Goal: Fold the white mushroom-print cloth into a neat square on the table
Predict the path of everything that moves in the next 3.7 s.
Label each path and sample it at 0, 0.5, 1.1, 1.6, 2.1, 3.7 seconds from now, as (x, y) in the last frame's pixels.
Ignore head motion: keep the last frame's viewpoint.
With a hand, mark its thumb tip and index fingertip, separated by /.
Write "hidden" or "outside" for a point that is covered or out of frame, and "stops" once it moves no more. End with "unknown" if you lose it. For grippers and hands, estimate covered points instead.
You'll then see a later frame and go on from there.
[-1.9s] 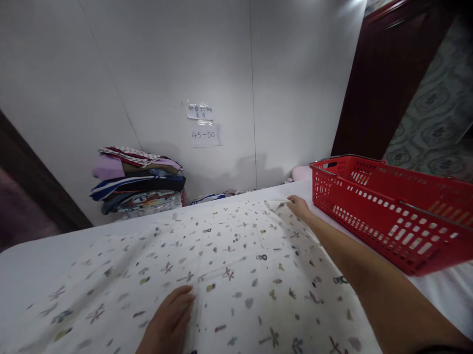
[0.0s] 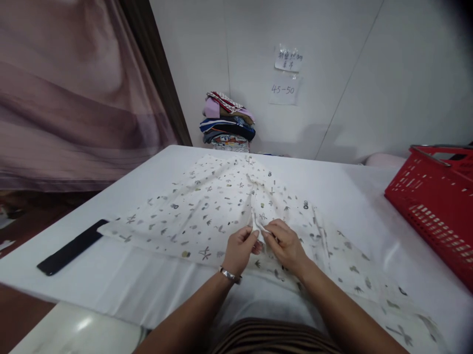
left hand: (261, 232)/(261, 237) (264, 233)/(264, 241) (263, 234)/(266, 240) (265, 234)/(268, 240) (256, 200)/(256, 203) (252, 196)/(252, 197)
right hand: (268, 233)/(260, 232) (271, 237)/(261, 231) (274, 237)/(262, 228) (276, 233)/(267, 225) (272, 250)/(259, 253) (282, 259)/(265, 261)

